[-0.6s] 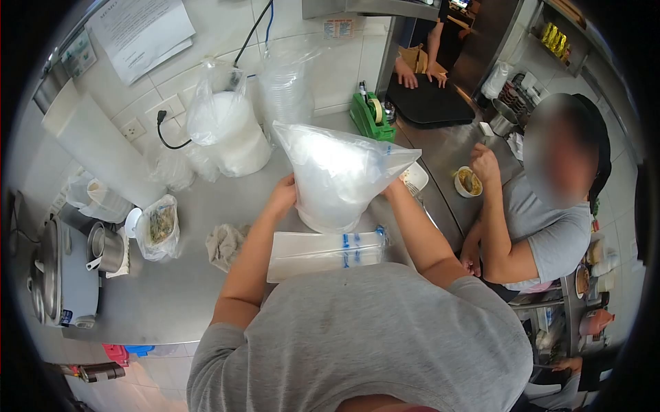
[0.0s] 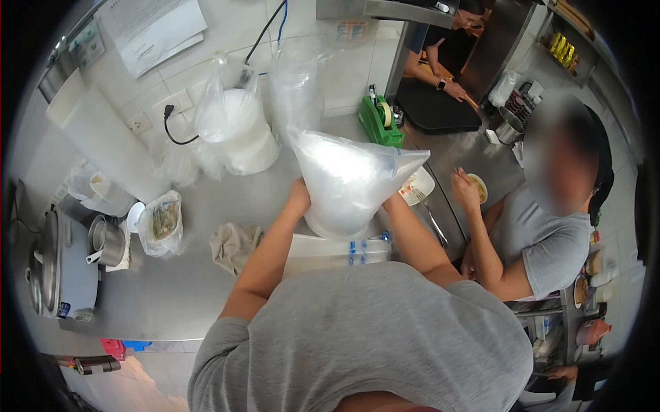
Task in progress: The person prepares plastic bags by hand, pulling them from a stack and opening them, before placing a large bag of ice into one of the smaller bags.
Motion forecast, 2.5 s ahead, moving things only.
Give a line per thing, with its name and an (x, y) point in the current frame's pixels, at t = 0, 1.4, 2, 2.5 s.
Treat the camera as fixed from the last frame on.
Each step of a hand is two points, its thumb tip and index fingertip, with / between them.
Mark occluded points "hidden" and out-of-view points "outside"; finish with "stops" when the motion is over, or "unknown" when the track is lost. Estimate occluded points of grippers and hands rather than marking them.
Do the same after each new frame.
left hand: (315, 177)/(319, 177) (321, 257)/(319, 232) (336, 268)/(334, 257) (323, 266)/(323, 260)
right hand: (361, 164)/(357, 168) (363, 253)/(372, 251) (356, 269)/(358, 258) (350, 275)/(350, 265)

